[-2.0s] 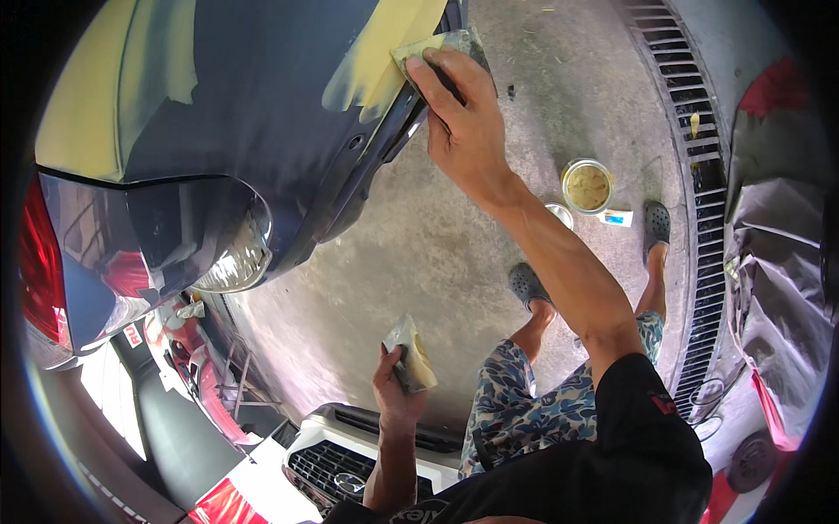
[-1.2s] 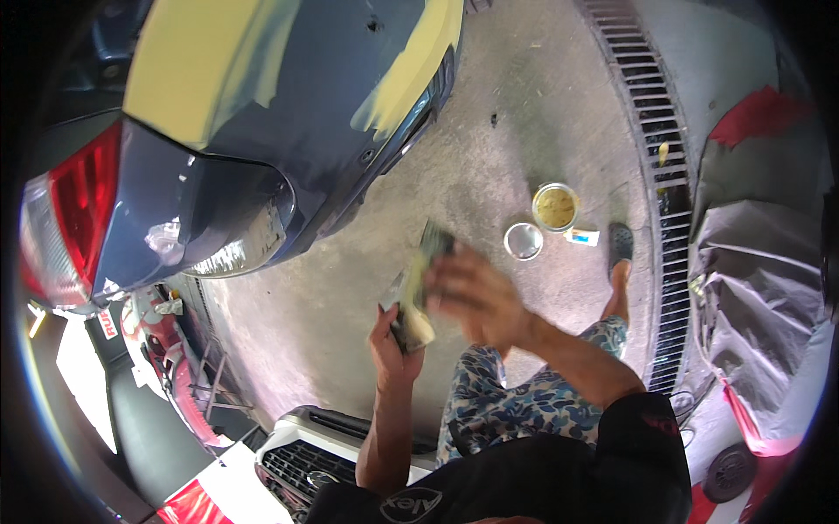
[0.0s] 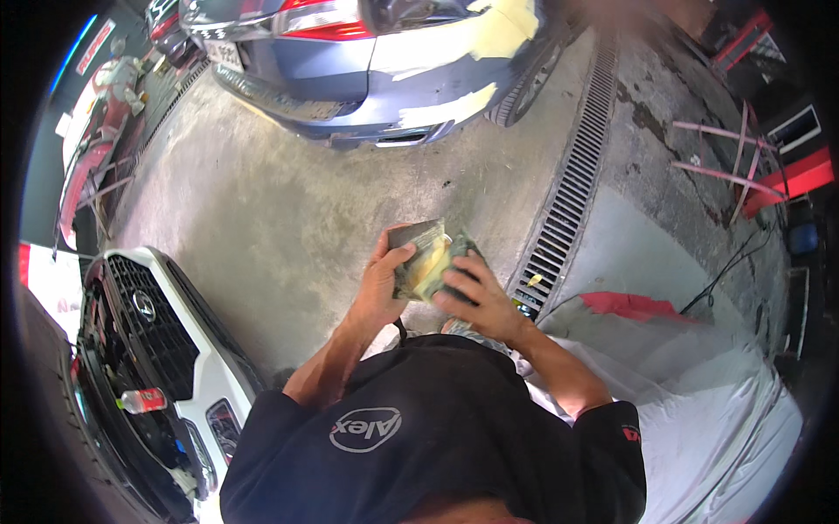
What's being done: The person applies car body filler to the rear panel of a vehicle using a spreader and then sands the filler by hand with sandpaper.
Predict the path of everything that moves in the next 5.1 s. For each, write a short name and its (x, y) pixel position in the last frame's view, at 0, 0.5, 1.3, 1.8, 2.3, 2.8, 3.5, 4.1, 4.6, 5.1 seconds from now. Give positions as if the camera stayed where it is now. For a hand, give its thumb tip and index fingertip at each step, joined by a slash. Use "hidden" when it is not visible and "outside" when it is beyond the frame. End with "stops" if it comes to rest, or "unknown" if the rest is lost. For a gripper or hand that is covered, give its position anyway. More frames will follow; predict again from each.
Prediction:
metal filler spreader with dark stains: (459, 269) (474, 296) (341, 375) (345, 364) (513, 281) (655, 210) (632, 82) outside outside outside
shiny metal spreader with yellow filler: (418, 258) (407, 311) (371, 293) (357, 318) (435, 273) (576, 157) (563, 45) (564, 4) outside outside
left hand: (411, 245)/(413, 226) (395, 294)/(404, 261) (352, 302)/(359, 281) (340, 335)/(366, 338) (428, 261)/(429, 236) (575, 142)/(564, 119) (558, 40)/(548, 29) outside outside outside
right hand: (456, 310)/(434, 300) (472, 277)/(473, 254) (363, 399)/(321, 408) (362, 394)/(338, 404) (522, 269)/(523, 259) (656, 229)/(661, 205) (633, 95)/(629, 76) outside outside outside

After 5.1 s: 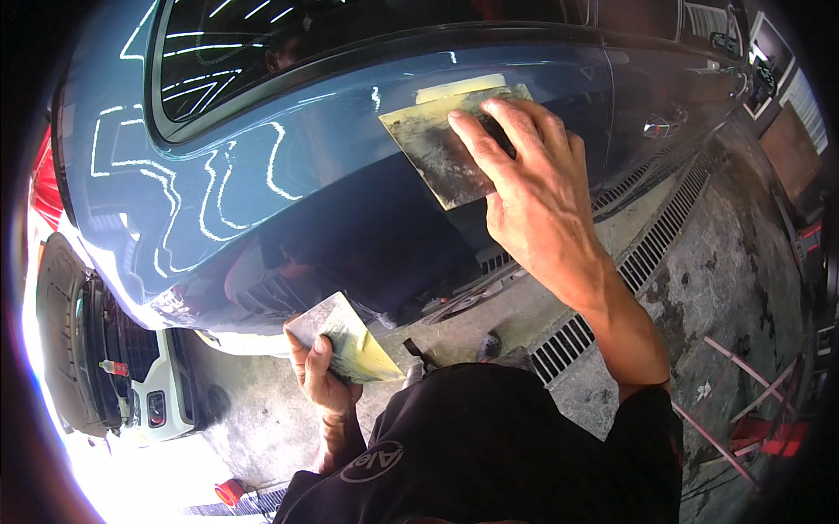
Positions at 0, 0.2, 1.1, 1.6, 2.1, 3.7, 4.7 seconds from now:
metal filler spreader with dark stains: (452, 141) (454, 152) (436, 167) (465, 129) (473, 166) (461, 129) (465, 136)
right hand: (490, 175)/(462, 124) (489, 185)/(460, 129) (475, 197)/(447, 145) (500, 169)/(472, 104) (509, 197)/(481, 141) (497, 157)/(470, 111) (533, 177)/(468, 108)

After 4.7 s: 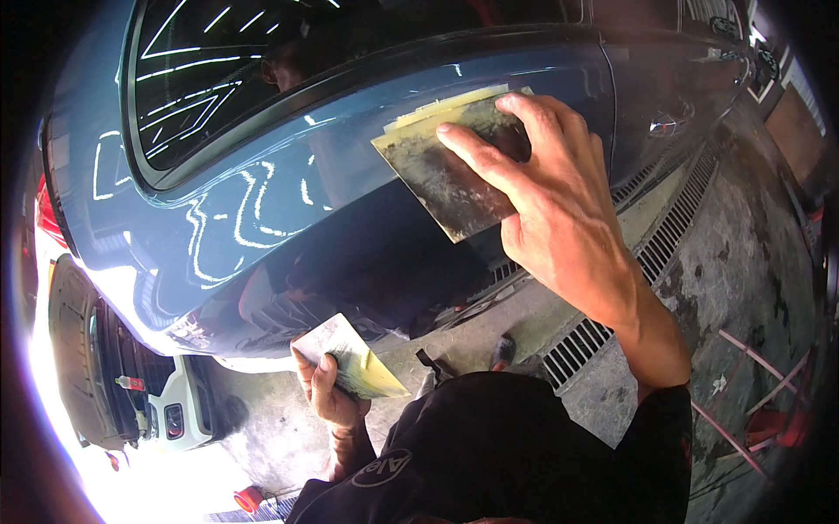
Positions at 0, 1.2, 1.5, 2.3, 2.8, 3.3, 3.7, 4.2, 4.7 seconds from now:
metal filler spreader with dark stains: (454, 161) (481, 215) (460, 400) (447, 425) outside (347, 523) outside outside (229, 483)
shiny metal spreader with yellow filler: (347, 359) (352, 357) (425, 296) (409, 446) (341, 508) outside outside (261, 505) (258, 494)
left hand: (317, 361)/(303, 328) (323, 358)/(311, 324) (411, 314)/(406, 290) (382, 451)/(391, 417) (342, 516)/(332, 504) outside outside (265, 515)/(261, 507) (253, 495)/(252, 492)
right hand: (529, 197)/(453, 133) (519, 243)/(472, 194) (477, 428)/(437, 431) (456, 433)/(430, 437) outside (337, 522)/(322, 508) outside outside (231, 484)/(222, 479)

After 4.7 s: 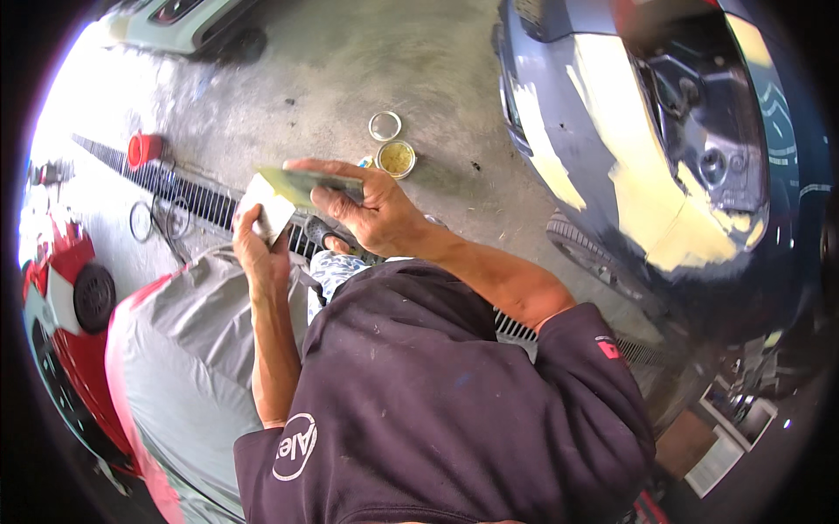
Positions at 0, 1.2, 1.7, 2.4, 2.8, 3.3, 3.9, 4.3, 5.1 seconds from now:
metal filler spreader with dark stains: (312, 189) (320, 208) (450, 268) (524, 231) (521, 229) (491, 201) (509, 184) (520, 133) (534, 119)
shiny metal spreader with yellow filler: (265, 210) (224, 186) (337, 213) (492, 197) (495, 183) (481, 176) (476, 162) (485, 164) (493, 174)
left hand: (255, 206)/(251, 196) (214, 173)/(226, 158) (328, 202)/(336, 193) (490, 187)/(497, 181) (493, 174)/(498, 167) (478, 168)/(484, 160) (468, 156)/(474, 148) (478, 157)/(483, 151) (489, 167)/(495, 160)
right hand: (315, 197)/(293, 164) (317, 215)/(327, 197) (452, 270)/(458, 262) (529, 237)/(534, 229) (517, 234)/(528, 227) (492, 218)/(484, 195) (507, 205)/(506, 186) (524, 150)/(523, 141) (534, 135)/(540, 136)

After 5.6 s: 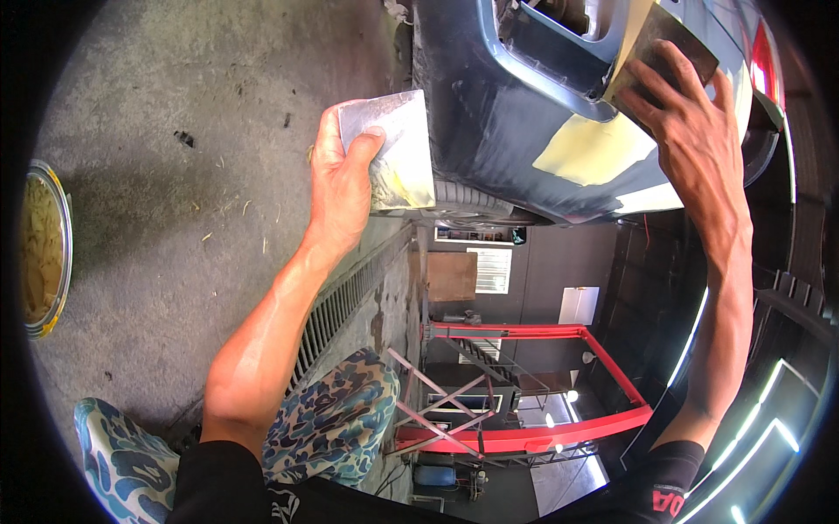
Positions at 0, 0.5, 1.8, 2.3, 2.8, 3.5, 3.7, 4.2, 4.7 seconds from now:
metal filler spreader with dark stains: (661, 71) (668, 71) (673, 19) (688, 70) (670, 120) (696, 152) (706, 133) (698, 48) (692, 37)
shiny metal spreader with yellow filler: (388, 151) (394, 158) (407, 159) (409, 173) (404, 190) (399, 189) (409, 186) (421, 186) (420, 184)
left hand: (375, 130)/(376, 108) (382, 137)/(380, 116) (399, 137)/(399, 116) (403, 152)/(402, 129) (398, 172)/(398, 148) (394, 171)/(393, 149) (402, 168)/(401, 145) (411, 162)/(408, 142) (411, 162)/(410, 144)
right hand: (666, 109)/(632, 92) (674, 103)/(637, 87) (686, 39)/(653, 27) (690, 109)/(647, 85) (670, 154)/(631, 112) (692, 195)/(702, 168) (692, 165)/(682, 111) (672, 58)/(659, 28) (669, 51)/(653, 20)

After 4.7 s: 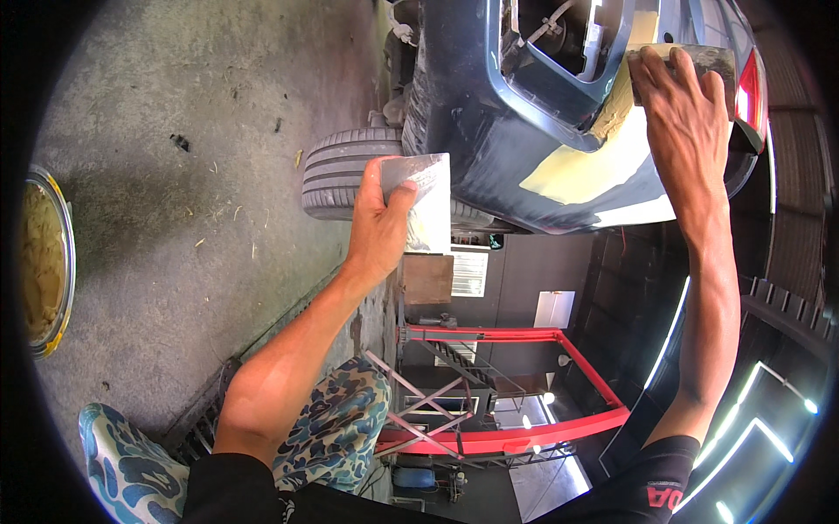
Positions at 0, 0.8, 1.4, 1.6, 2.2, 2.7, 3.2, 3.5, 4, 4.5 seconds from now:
metal filler spreader with dark stains: (682, 79) (676, 85) (664, 122) (659, 136) (641, 168) (625, 176) (679, 114) (681, 90) (682, 79) (668, 108)
shiny metal spreader with yellow filler: (417, 203) (419, 214) (414, 221) (416, 224) (412, 232) (405, 230) (412, 228) (417, 227) (421, 227) (421, 233)
left hand: (410, 182)/(408, 165) (413, 195)/(411, 175) (409, 203)/(409, 185) (409, 207)/(410, 188) (408, 215)/(408, 195) (400, 216)/(400, 197) (405, 208)/(403, 192) (412, 210)/(410, 190) (415, 210)/(413, 191) (416, 216)/(414, 197)
right hand: (658, 90)/(647, 60) (657, 96)/(643, 71) (646, 146)/(629, 103) (642, 160)/(625, 116) (615, 181)/(612, 144) (598, 191)/(598, 152) (655, 117)/(649, 79) (658, 96)/(649, 61) (658, 85)/(647, 58) (642, 121)/(635, 92)

